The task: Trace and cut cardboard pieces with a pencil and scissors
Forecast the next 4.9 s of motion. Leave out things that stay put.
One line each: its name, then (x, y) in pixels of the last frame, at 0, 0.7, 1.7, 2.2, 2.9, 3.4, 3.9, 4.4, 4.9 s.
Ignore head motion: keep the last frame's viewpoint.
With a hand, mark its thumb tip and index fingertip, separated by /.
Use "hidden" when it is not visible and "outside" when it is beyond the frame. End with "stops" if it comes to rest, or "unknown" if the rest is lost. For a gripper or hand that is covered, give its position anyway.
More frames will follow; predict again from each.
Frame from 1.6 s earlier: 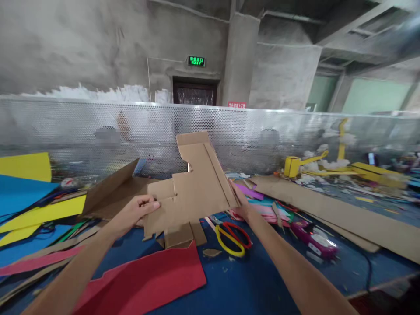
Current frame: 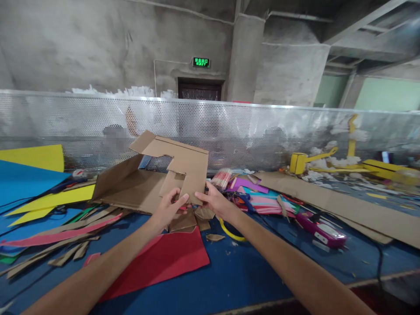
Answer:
large cut cardboard piece: (178, 158) (163, 151) (154, 160) (126, 167) (124, 174) (124, 174) (120, 173) (114, 175) (113, 175)
scissors with yellow and red handles: (230, 229) (230, 229) (230, 229) (230, 229) (230, 229) (233, 221) (223, 188) (229, 192) (225, 192)
left hand: (190, 196)/(186, 199) (196, 208)/(196, 193) (193, 201)/(191, 198) (191, 194)/(187, 200) (186, 189)/(183, 197) (185, 189)/(182, 197) (182, 186)/(180, 194) (177, 180)/(173, 190) (177, 179)/(173, 189)
right hand: (195, 194)/(196, 185) (205, 184)/(202, 181) (203, 185)/(198, 180) (198, 189)/(191, 183) (212, 200)/(208, 195) (234, 229)/(227, 215) (223, 195)/(217, 185) (231, 207)/(220, 184) (225, 208)/(216, 183)

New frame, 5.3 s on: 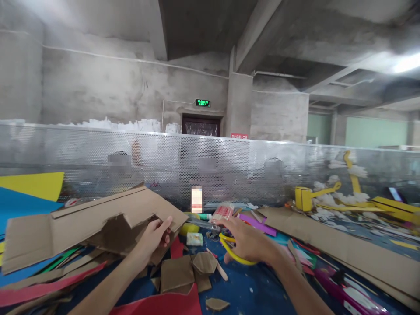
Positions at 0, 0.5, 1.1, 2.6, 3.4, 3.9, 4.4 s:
large cut cardboard piece: (106, 211) (110, 212) (105, 211) (102, 214) (103, 220) stops
scissors with yellow and red handles: (226, 238) (217, 236) (228, 238) (212, 247) stops
left hand: (174, 217)/(168, 230) (177, 222)/(171, 234) (172, 217)/(167, 227) (169, 226)/(165, 232) (174, 229)/(169, 237) (165, 222)/(166, 222) (167, 223)/(169, 223)
right hand: (226, 258)/(216, 224) (213, 253)/(210, 222) (229, 260)/(217, 223) (201, 246)/(207, 232) (197, 245)/(207, 234) (196, 249)/(205, 233) (199, 248)/(205, 236)

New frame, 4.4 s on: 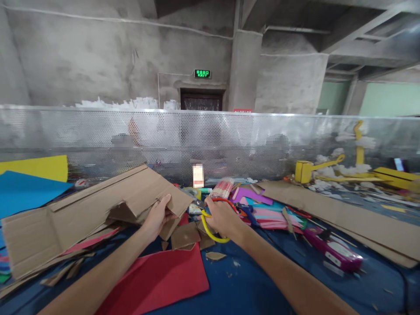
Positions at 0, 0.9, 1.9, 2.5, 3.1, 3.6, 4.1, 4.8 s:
left hand: (170, 197)/(173, 197) (173, 199)/(176, 202) (163, 192)/(169, 197) (168, 196)/(171, 202) (169, 196)/(172, 202) (169, 198)/(172, 201) (170, 198)/(172, 203) (173, 199)/(176, 208)
right hand: (201, 216)/(207, 206) (206, 221)/(207, 207) (207, 210)/(204, 195) (203, 214)/(204, 195) (202, 214)/(205, 200) (198, 218)/(202, 196) (202, 215)/(204, 202) (197, 225)/(203, 197)

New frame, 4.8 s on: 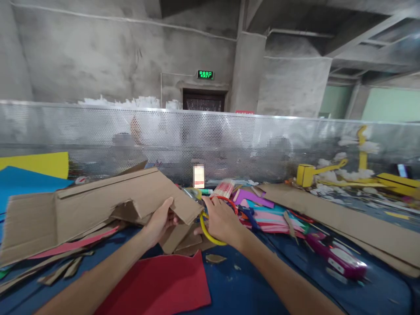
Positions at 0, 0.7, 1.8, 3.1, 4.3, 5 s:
large cut cardboard piece: (117, 194) (122, 195) (122, 191) (130, 183) (143, 171) (146, 198)
scissors with yellow and red handles: (209, 214) (209, 215) (206, 215) (204, 216) (207, 213) (223, 214)
left hand: (174, 199)/(177, 208) (174, 200)/(178, 207) (171, 198)/(175, 205) (174, 197)/(178, 197) (171, 193)/(175, 197) (164, 192)/(173, 196)
right hand: (197, 226)/(203, 197) (206, 215)/(206, 206) (196, 228)/(201, 197) (197, 222)/(200, 194) (203, 213)/(199, 208) (219, 213)/(210, 202)

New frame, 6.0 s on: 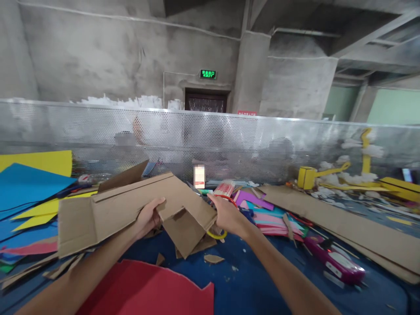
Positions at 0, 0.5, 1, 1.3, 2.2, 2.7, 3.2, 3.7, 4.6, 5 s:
right hand: (213, 218)/(207, 195) (216, 227)/(207, 197) (216, 228)/(207, 198) (216, 224)/(205, 197) (206, 222)/(203, 197) (204, 219)/(203, 196) (210, 218)/(205, 198) (213, 210)/(211, 197) (211, 213)/(207, 208) (207, 225)/(208, 215)

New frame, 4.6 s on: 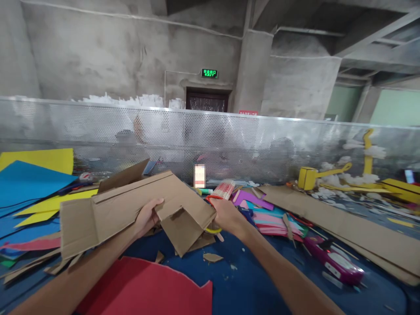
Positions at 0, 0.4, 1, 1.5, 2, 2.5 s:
right hand: (210, 212)/(207, 207) (207, 224)/(208, 214) (211, 217)/(212, 198) (208, 217)/(205, 205) (212, 214)/(208, 199) (211, 214)/(208, 208)

